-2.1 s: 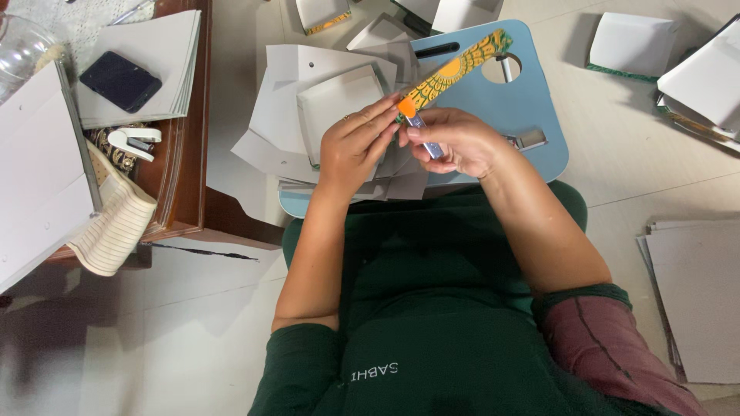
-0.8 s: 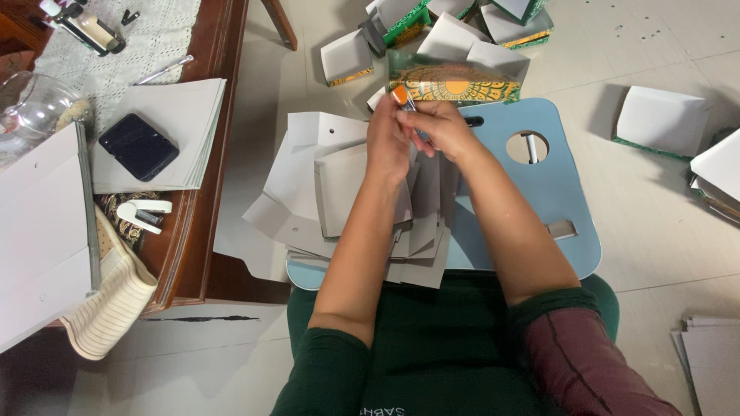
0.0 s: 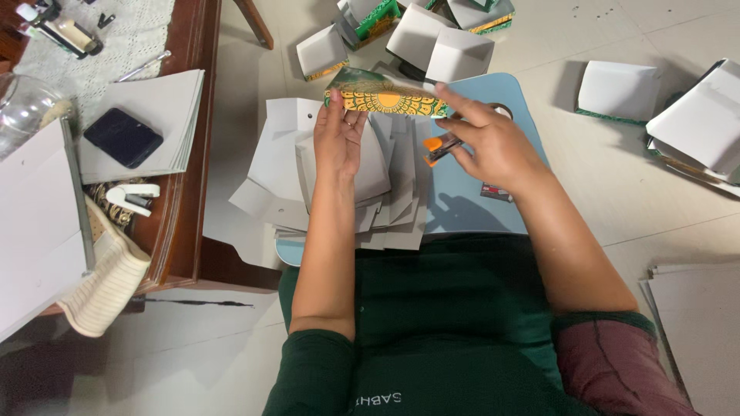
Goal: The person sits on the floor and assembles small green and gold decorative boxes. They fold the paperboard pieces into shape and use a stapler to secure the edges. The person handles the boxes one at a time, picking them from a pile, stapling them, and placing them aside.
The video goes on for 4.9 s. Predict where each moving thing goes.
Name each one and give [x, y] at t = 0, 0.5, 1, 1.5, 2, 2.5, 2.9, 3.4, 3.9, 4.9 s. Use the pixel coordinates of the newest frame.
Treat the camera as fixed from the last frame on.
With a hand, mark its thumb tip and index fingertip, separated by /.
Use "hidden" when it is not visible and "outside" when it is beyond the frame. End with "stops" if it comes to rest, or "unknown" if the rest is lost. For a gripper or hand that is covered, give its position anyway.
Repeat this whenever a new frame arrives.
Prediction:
orange-tipped metal stapler: [443, 148] [421, 174] [441, 171] [422, 168] [418, 169] [421, 176] [419, 181] [443, 158] [449, 135] [430, 186]
shallow green and gold box lid: [388, 97] [368, 131] [365, 143] [364, 144] [391, 159] [395, 153] [391, 149] [397, 138] [401, 137] [439, 131]
left hand: [331, 94]/[343, 91] [410, 142]/[409, 132] [397, 144]/[393, 132] [387, 154]/[386, 140] [396, 162]/[401, 160] [403, 170]/[413, 160] [384, 161]/[405, 155] [324, 161]/[338, 165] [326, 161]/[341, 175] [392, 173]/[389, 151]
right hand: [451, 145]/[441, 123] [431, 173]/[426, 152] [426, 195]/[436, 191] [412, 188]/[421, 194] [411, 185]/[416, 194] [415, 190]/[421, 204] [414, 203]/[424, 208] [432, 175]/[438, 162] [441, 145]/[446, 126] [426, 202]/[430, 213]

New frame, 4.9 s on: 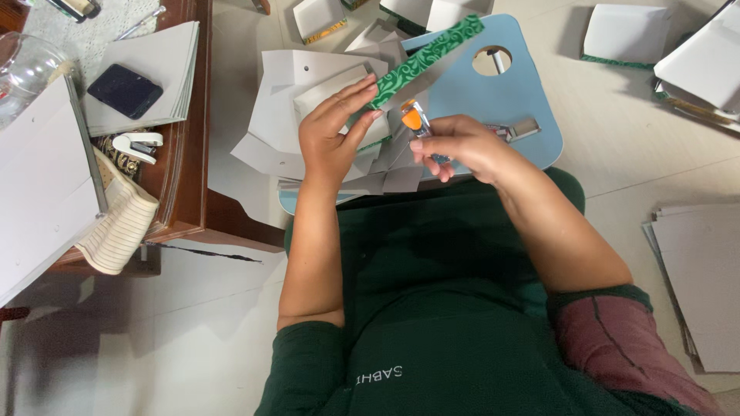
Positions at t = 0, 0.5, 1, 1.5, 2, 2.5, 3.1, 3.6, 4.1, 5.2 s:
orange-tipped metal stapler: [420, 127] [417, 121] [406, 125] [397, 128] [423, 210] [447, 111] outside [422, 109] [496, 49] hidden
shallow green and gold box lid: [424, 65] [448, 75] [460, 70] [447, 66] [412, 110] [423, 122] hidden hidden hidden hidden
shallow green and gold box lid: [327, 102] [327, 102] [327, 102] [327, 102] [327, 102] [327, 102] [327, 102] [343, 107] [344, 66] hidden
left hand: [380, 113]/[375, 88] [396, 123]/[395, 96] [389, 131]/[408, 120] [386, 124]/[399, 129] [363, 109]/[371, 107] [337, 131]/[357, 138] [322, 127]/[299, 113] [344, 88]/[338, 83] [305, 58]/[302, 55] [355, 144]/[346, 133]
right hand: [416, 143]/[421, 156] [412, 123]/[414, 144] [404, 139]/[406, 150] [399, 145]/[406, 160] [423, 211]/[426, 193] [456, 111]/[453, 91] [466, 2]/outside [412, 124]/[418, 112] [459, 63]/[469, 61] outside

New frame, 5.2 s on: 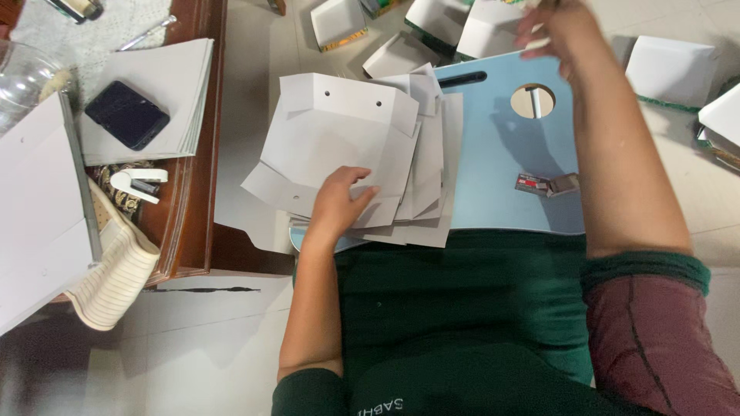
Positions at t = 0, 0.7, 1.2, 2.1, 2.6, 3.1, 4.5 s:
orange-tipped metal stapler: hidden [517, 160] [513, 148] [549, 88] [719, 130] [524, 114] [504, 246]
deep green and gold box blank with punched holes: [332, 146] [332, 144] [400, 163] [462, 169] [403, 140] [420, 156] [412, 164]
left hand: [376, 187]/[367, 172] [394, 147]/[391, 150] [478, 193]/[475, 181] [419, 150]/[424, 111] [307, 135]/[310, 111] [345, 137]/[253, 95] [420, 184]/[424, 182]
right hand: [526, 22]/[525, 19] [490, 173]/[498, 169] [487, 163]/[490, 147] [537, 98]/[538, 67] [644, 96]/[661, 78] [529, 109]/[512, 82] [494, 232]/[492, 215]

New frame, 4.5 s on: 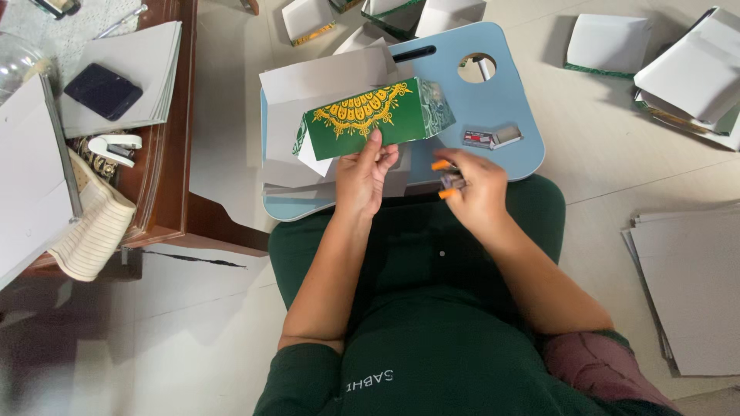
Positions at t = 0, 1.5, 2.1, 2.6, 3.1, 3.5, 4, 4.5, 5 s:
orange-tipped metal stapler: [450, 179] [417, 99] [417, 106] [412, 103] [429, 111] [471, 49] [472, 69] [443, 109] [417, 115]
deep green and gold box blank with punched holes: [368, 119] [380, 84] [384, 78] [370, 81] [364, 74] [421, 47] [420, 58] [406, 43] [424, 63]
left hand: [375, 136]/[380, 135] [391, 96]/[391, 89] [404, 95]/[409, 93] [400, 91]/[403, 94] [364, 78]/[380, 68] [374, 141]/[376, 133] [363, 117]/[360, 36] [376, 100]/[353, 41] [387, 121]/[378, 63]
right hand: [441, 169]/[436, 151] [410, 104]/[408, 108] [410, 113]/[413, 118] [408, 113]/[408, 132] [423, 131]/[436, 103] [489, 56]/[484, 36] [479, 65]/[478, 52] [430, 122]/[444, 111] [414, 110]/[402, 128]

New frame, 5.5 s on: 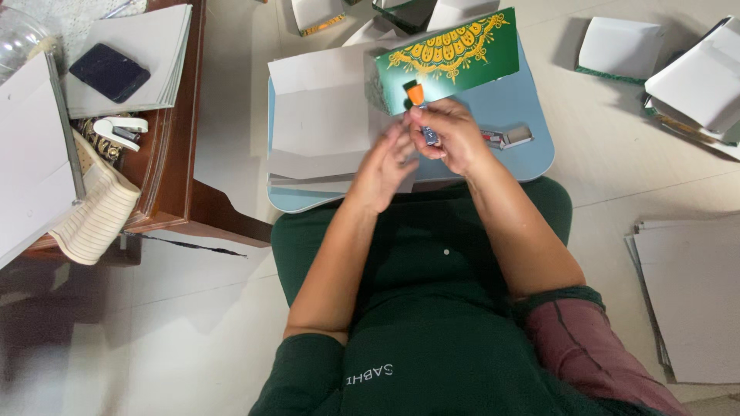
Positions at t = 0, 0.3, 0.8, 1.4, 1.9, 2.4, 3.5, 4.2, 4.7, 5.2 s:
orange-tipped metal stapler: [422, 111] [408, 125] [410, 126] [418, 140] [419, 129] [421, 133] [595, 12] [525, 81] [449, 117] [473, 106]
deep green and gold box blank with punched holes: [445, 60] [439, 74] [436, 77] [441, 95] [452, 88] [450, 84] [457, 56] [419, 96] [430, 130] [413, 70]
left hand: [394, 137]/[395, 116] [402, 123]/[416, 124] [400, 117]/[413, 126] [383, 111]/[406, 107] [390, 118]/[412, 116] [418, 127]/[428, 138] [352, 103]/[360, 95] [355, 83]/[352, 60] [386, 121]/[405, 61] [436, 138]/[453, 132]
right hand: [417, 108]/[411, 122] [407, 135]/[405, 143] [409, 135]/[410, 152] [414, 148]/[419, 160] [415, 137]/[413, 147] [424, 144]/[427, 154] [575, 19]/[586, 16] [502, 80]/[524, 56] [449, 90]/[433, 64] [482, 78]/[482, 34]

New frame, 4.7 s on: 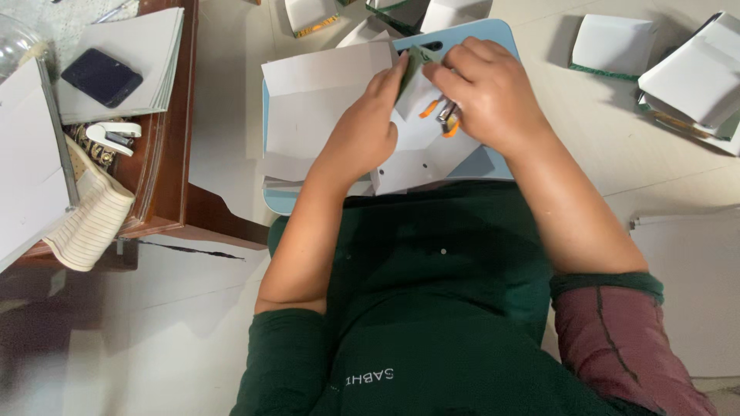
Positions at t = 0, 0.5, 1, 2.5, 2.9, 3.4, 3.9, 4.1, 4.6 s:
orange-tipped metal stapler: [444, 117] [468, 105] [472, 161] [424, 150] [423, 144] [478, 120] [527, 132] [532, 117] [513, 122]
deep green and gold box blank with punched holes: [425, 129] [408, 70] [385, 96] [379, 115] [378, 112] [440, 81] [453, 106] [464, 109] [458, 107]
left hand: [382, 122]/[399, 61] [432, 138]/[449, 131] [393, 110]/[383, 94] [412, 134]/[415, 138] [414, 129]/[418, 136] [360, 126]/[389, 123] [383, 127]/[393, 119] [400, 134]/[411, 121] [404, 122]/[418, 124]
right hand: [444, 90]/[428, 63] [477, 77]/[475, 32] [462, 122]/[466, 98] [418, 160]/[417, 167] [416, 148]/[414, 159] [466, 121]/[464, 135] [512, 129]/[526, 124] [510, 121]/[527, 98] [500, 123]/[512, 120]

